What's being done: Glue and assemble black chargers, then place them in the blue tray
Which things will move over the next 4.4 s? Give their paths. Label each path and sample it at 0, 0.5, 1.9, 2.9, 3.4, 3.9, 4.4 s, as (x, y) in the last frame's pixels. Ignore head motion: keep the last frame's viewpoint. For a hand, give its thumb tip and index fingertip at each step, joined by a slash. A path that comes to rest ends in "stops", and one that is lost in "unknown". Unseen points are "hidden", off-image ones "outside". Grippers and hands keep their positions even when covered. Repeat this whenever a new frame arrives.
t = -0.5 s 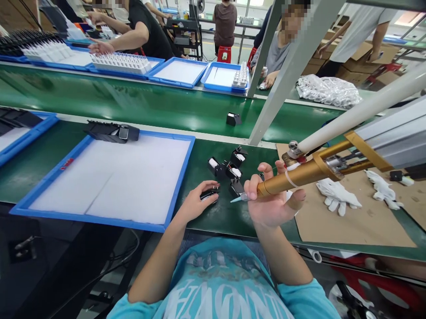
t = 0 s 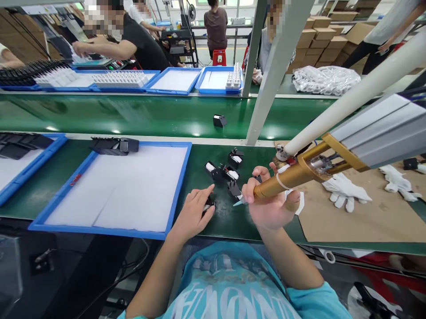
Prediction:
gold glue dispenser: (310, 167) (325, 164) (314, 176) (324, 116) stops
black charger: (208, 204) (208, 206) (196, 204) (151, 148) (141, 147) (137, 148) (151, 150)
black charger: (219, 121) (219, 121) (219, 121) (219, 121) (219, 121) (163, 127) (207, 154)
left hand: (210, 204)/(216, 187) (213, 203)/(216, 197) (192, 191)/(198, 188) (147, 142)/(145, 143) (134, 138)/(139, 141) (129, 138)/(137, 137) (148, 144)/(153, 140)
right hand: (299, 188)/(270, 172) (304, 190)/(274, 171) (300, 199)/(283, 174) (254, 146)/(267, 123) (150, 126)/(151, 118) (183, 134)/(185, 134) (207, 157)/(202, 156)

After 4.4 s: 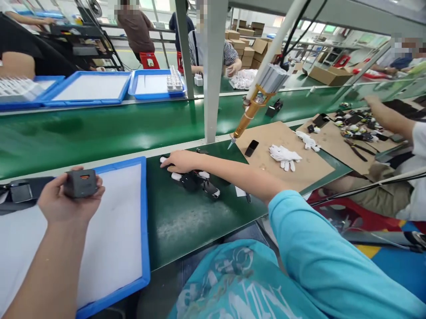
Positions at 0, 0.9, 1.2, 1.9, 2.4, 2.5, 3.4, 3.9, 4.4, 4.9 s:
black charger: (81, 183) (104, 181) (104, 181) (142, 246) (195, 225) (194, 222) (193, 222) (197, 221) (200, 225) (201, 228)
white wiping cloth: (241, 191) (241, 191) (241, 191) (268, 177) (211, 235) (210, 268) (228, 223) (235, 208) stops
black tweezers: (248, 197) (248, 197) (248, 197) (248, 197) (248, 197) (248, 197) (248, 197) (245, 179) (270, 212) (260, 244)
left hand: (72, 177)/(80, 170) (101, 168)/(106, 168) (98, 167)/(102, 169) (128, 236)/(140, 224) (180, 212)/(189, 206) (180, 212)/(188, 206) (182, 210)/(191, 205) (184, 209)/(191, 204) (185, 215)/(192, 206) (186, 218)/(193, 208)
right hand: (169, 168)/(163, 168) (283, 228)/(279, 242) (273, 245)/(257, 234) (272, 176)/(270, 178) (218, 243)/(206, 239) (224, 262)/(209, 259) (229, 208)/(221, 205) (247, 182)/(242, 174) (263, 213)/(260, 191) (244, 245)/(235, 251)

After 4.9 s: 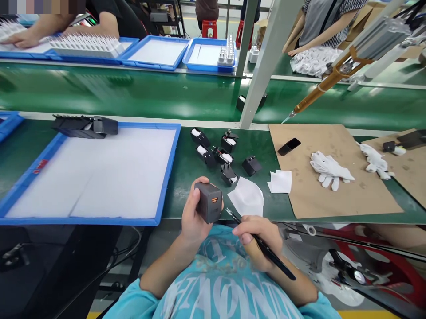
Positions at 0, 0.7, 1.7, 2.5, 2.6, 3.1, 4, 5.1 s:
black charger: (209, 202) (207, 201) (206, 200) (164, 190) (156, 191) (124, 210) (138, 195) (147, 146)
white wiping cloth: (247, 198) (247, 198) (247, 198) (244, 198) (245, 194) (213, 208) (286, 185) (279, 181)
black tweezers: (261, 244) (257, 247) (245, 256) (260, 212) (253, 208) (229, 232) (302, 206) (269, 184)
left hand: (198, 188)/(207, 182) (194, 188)/(203, 182) (192, 189)/(201, 180) (152, 183)/(158, 177) (143, 185)/(148, 179) (108, 204)/(114, 195) (126, 187)/(132, 182) (144, 136)/(145, 136)
right hand: (244, 236)/(233, 236) (239, 238)/(227, 241) (227, 245)/(215, 249) (248, 203)/(248, 191) (251, 200)/(244, 193) (215, 214)/(209, 212) (300, 199)/(291, 185) (224, 179)/(227, 168)

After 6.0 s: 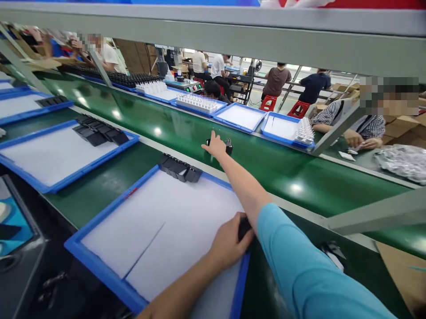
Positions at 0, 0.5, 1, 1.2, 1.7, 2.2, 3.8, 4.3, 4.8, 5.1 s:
black charger: (244, 228) (241, 226) (250, 240) (252, 246) (249, 241) (224, 193) hidden hidden (204, 184) (204, 184)
black charger: (210, 144) (210, 144) (248, 158) (287, 203) (305, 232) stops
black charger: (228, 148) (224, 142) (258, 148) (297, 193) (319, 237) stops
left hand: (252, 231)/(250, 223) (249, 226)/(247, 221) (257, 234)/(251, 223) (258, 244)/(252, 229) (251, 223)/(251, 226) (235, 197)/(227, 189) unknown
right hand: (203, 146)/(213, 133) (214, 144)/(221, 131) (255, 155)/(258, 139) (296, 204)/(295, 184) (373, 276)/(366, 231) outside outside outside outside outside

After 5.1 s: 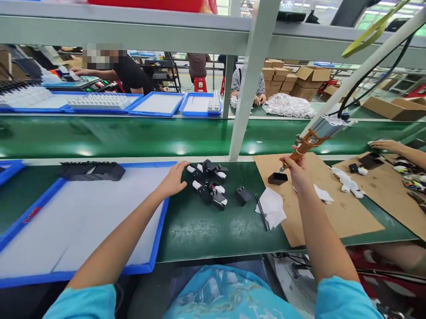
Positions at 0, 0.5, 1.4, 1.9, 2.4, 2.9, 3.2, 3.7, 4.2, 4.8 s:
gold glue dispenser: (307, 143) (279, 139) (317, 202) (291, 199) (280, 198) (273, 201) (274, 198) (269, 200) (265, 203) (275, 194)
black charger: (193, 171) (173, 186) (207, 238) (210, 240) (205, 241) (207, 241) (208, 243) (210, 239) (212, 243) (201, 236)
left hand: (185, 182)/(192, 164) (179, 192)/(175, 185) (212, 252)/(218, 223) (215, 254)/(217, 231) (213, 248)/(205, 222) (214, 247)/(206, 232) (215, 248)/(208, 236) (217, 243)/(209, 233) (221, 243)/(212, 231) (209, 242)/(203, 228)
right hand: (284, 157)/(290, 147) (259, 154)/(262, 142) (288, 217)/(280, 194) (257, 219)/(253, 190) (249, 217)/(246, 191) (254, 222)/(242, 194) (256, 218)/(243, 205) (257, 221)/(241, 194) (251, 226)/(233, 204) (273, 212)/(248, 196)

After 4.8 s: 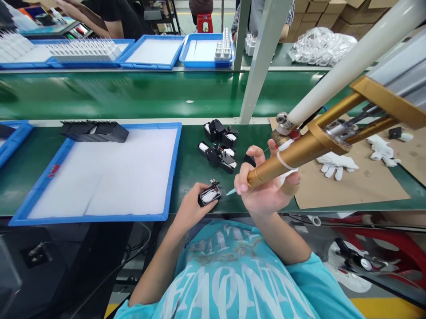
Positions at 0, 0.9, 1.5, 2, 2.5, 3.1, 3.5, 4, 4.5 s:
gold glue dispenser: (322, 140) (329, 143) (327, 143) (327, 143) (327, 142) (330, 142) (330, 141) (333, 138) (337, 140)
black charger: (209, 195) (212, 190) (212, 193) (209, 197) (214, 196) (191, 197) (160, 193) (147, 172) (144, 173)
left hand: (216, 200)/(211, 189) (210, 195)/(218, 178) (218, 193)/(215, 187) (214, 197)/(214, 187) (217, 197)/(214, 187) (186, 182)/(198, 177) (155, 183)/(164, 173) (153, 169)/(141, 158) (202, 157)/(208, 148)
right hand: (299, 170)/(268, 152) (309, 168)/(288, 161) (306, 166)/(287, 161) (307, 166)/(287, 155) (307, 164)/(290, 157) (306, 167)/(296, 149) (305, 167)/(295, 156) (310, 167)/(300, 151) (311, 169)/(297, 155)

